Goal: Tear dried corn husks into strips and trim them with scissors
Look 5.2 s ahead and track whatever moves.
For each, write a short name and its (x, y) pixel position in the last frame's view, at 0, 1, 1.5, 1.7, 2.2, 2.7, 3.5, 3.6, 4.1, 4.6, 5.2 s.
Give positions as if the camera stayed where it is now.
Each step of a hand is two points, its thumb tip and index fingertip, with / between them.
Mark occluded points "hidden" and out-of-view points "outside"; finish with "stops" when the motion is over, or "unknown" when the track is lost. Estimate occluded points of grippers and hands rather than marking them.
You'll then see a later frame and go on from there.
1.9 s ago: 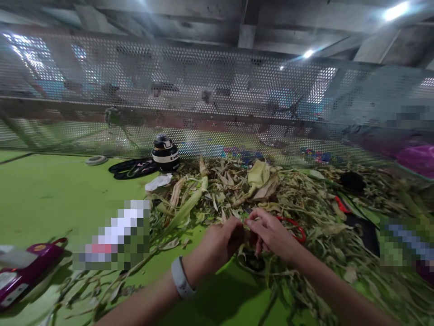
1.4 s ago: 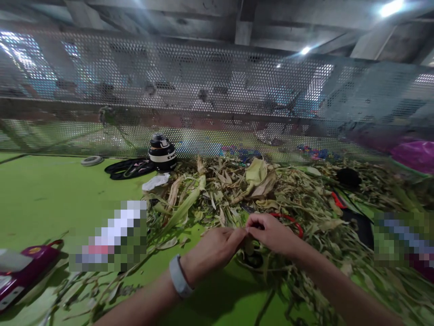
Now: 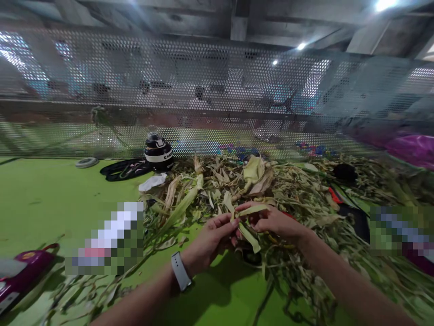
bunch of pale green corn husk strips: (239, 221) (234, 218) (232, 210) (232, 217) (232, 218) (230, 221) (246, 230) (246, 233) (250, 236) (245, 227) (237, 221)
left hand: (240, 222)/(242, 224) (235, 214)/(233, 220) (228, 209)/(230, 213) (234, 215)/(236, 214) (237, 217)/(238, 218) (234, 214)/(234, 212) (249, 237)/(251, 245) (254, 244)/(252, 252) (254, 241)/(255, 253) (247, 229)/(253, 241) (237, 218)/(239, 225)
right hand: (251, 227)/(238, 211) (242, 217)/(249, 227) (250, 212)/(254, 210) (233, 237)/(240, 245) (231, 235)/(241, 247) (226, 260)/(236, 270) (241, 216)/(238, 219) (237, 233)/(231, 226) (238, 218)/(237, 222) (244, 210)/(243, 220) (243, 210)/(249, 227)

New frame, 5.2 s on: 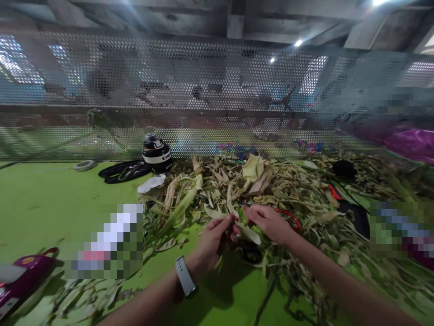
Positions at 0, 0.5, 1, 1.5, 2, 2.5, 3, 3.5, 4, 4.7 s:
bunch of pale green corn husk strips: (237, 220) (228, 215) (239, 219) (244, 230) (244, 221) (232, 219) (229, 220) (232, 214) (231, 217) (240, 225)
left hand: (237, 217)/(238, 224) (228, 210)/(230, 220) (245, 225)/(248, 230) (257, 247)/(257, 254) (247, 228)/(249, 238) (234, 215)/(238, 210) (231, 213)/(233, 208) (233, 215)/(234, 210) (237, 221)/(237, 214) (239, 225)/(242, 215)
right hand: (243, 209)/(249, 226) (239, 228)/(245, 236) (241, 213)/(240, 219) (236, 231)/(235, 229) (243, 213)/(238, 220) (238, 231)/(244, 236) (238, 232)/(245, 242) (243, 223)/(242, 226) (238, 233)/(238, 238) unknown

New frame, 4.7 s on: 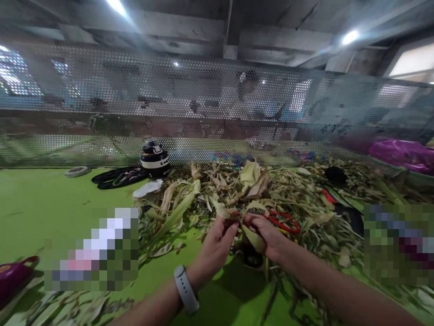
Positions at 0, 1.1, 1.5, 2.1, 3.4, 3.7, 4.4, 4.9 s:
bunch of pale green corn husk strips: (240, 224) (248, 228) (241, 236) (232, 220) (236, 215) (237, 218) (239, 220) (231, 217)
left hand: (239, 224)/(242, 214) (247, 230)/(244, 218) (245, 226)/(246, 219) (228, 209)/(234, 211) (235, 217)/(236, 209) (233, 219)/(237, 210) (237, 221)/(238, 212) (230, 214)/(226, 209)

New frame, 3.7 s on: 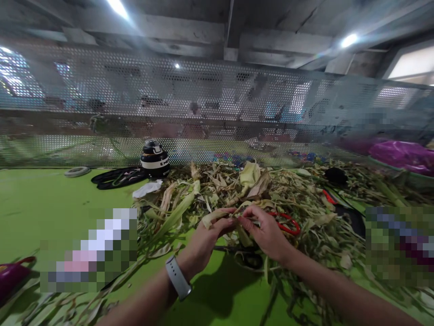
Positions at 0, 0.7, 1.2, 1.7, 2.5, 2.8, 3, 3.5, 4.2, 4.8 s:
bunch of pale green corn husk strips: (237, 218) (239, 220) (231, 217) (236, 227) (243, 223) (238, 225) (234, 227) (239, 220) (230, 221) (241, 222)
left hand: (233, 219)/(237, 211) (237, 221)/(238, 213) (230, 214)/(226, 209) (240, 227)/(240, 223) (236, 220)/(233, 213) (237, 220)/(234, 221) (235, 217)/(234, 221) (244, 226)/(239, 230) (234, 216)/(228, 218) (238, 223)/(239, 225)
right hand: (241, 217)/(242, 221) (240, 216)/(242, 213) (245, 229)/(234, 220) (248, 219)/(239, 220) (239, 220)/(246, 220) (239, 217)/(245, 223) (238, 217)/(244, 225) (241, 213)/(245, 217) (239, 244)/(228, 239) (243, 212)/(244, 219)

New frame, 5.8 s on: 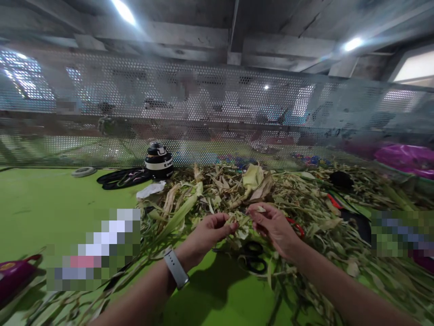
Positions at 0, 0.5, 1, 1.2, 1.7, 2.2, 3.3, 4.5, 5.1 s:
bunch of pale green corn husk strips: (241, 222) (242, 227) (241, 227) (241, 225) (241, 226) (240, 232) (244, 230) (249, 238) (256, 246)
left hand: (239, 225)/(235, 229) (244, 231)/(238, 226) (246, 233)/(238, 228) (245, 233)/(238, 229) (245, 232)/(240, 227) (244, 237)/(241, 229) (241, 243)/(247, 229) (248, 247)/(256, 244) (259, 256)/(265, 266)
right hand: (250, 212)/(249, 214) (242, 220)/(243, 219) (240, 223)/(245, 227) (241, 221)/(245, 224) (247, 226)/(244, 230) (247, 231)/(242, 232) (248, 233)/(247, 234) (243, 222)/(243, 225) (242, 219)/(241, 223)

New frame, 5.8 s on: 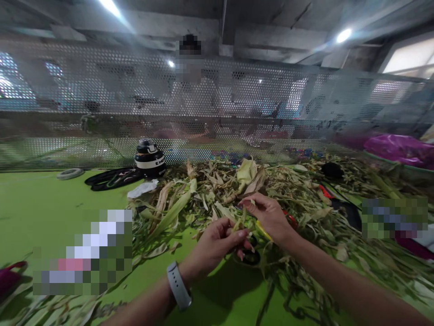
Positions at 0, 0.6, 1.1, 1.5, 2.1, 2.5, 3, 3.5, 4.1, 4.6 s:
bunch of pale green corn husk strips: (243, 226) (232, 214) (230, 215) (224, 216) (230, 217) (230, 216) (236, 227) (241, 228) (240, 223) (235, 214)
left hand: (249, 231)/(244, 234) (233, 216)/(232, 218) (232, 213)/(235, 215) (230, 211)/(232, 213) (229, 209)/(233, 215) (229, 211)/(228, 216) (251, 239)/(253, 248) (245, 230)/(247, 242) (239, 224)/(235, 239) (232, 215)/(236, 218)
right hand: (242, 204)/(239, 206) (241, 204)/(248, 219) (229, 230)/(232, 238) (227, 249)/(228, 255) (240, 207)/(241, 223) (237, 209)/(245, 223) (232, 221)/(231, 225) (238, 209)/(236, 224) (239, 207)/(247, 218) (248, 206)/(250, 211)

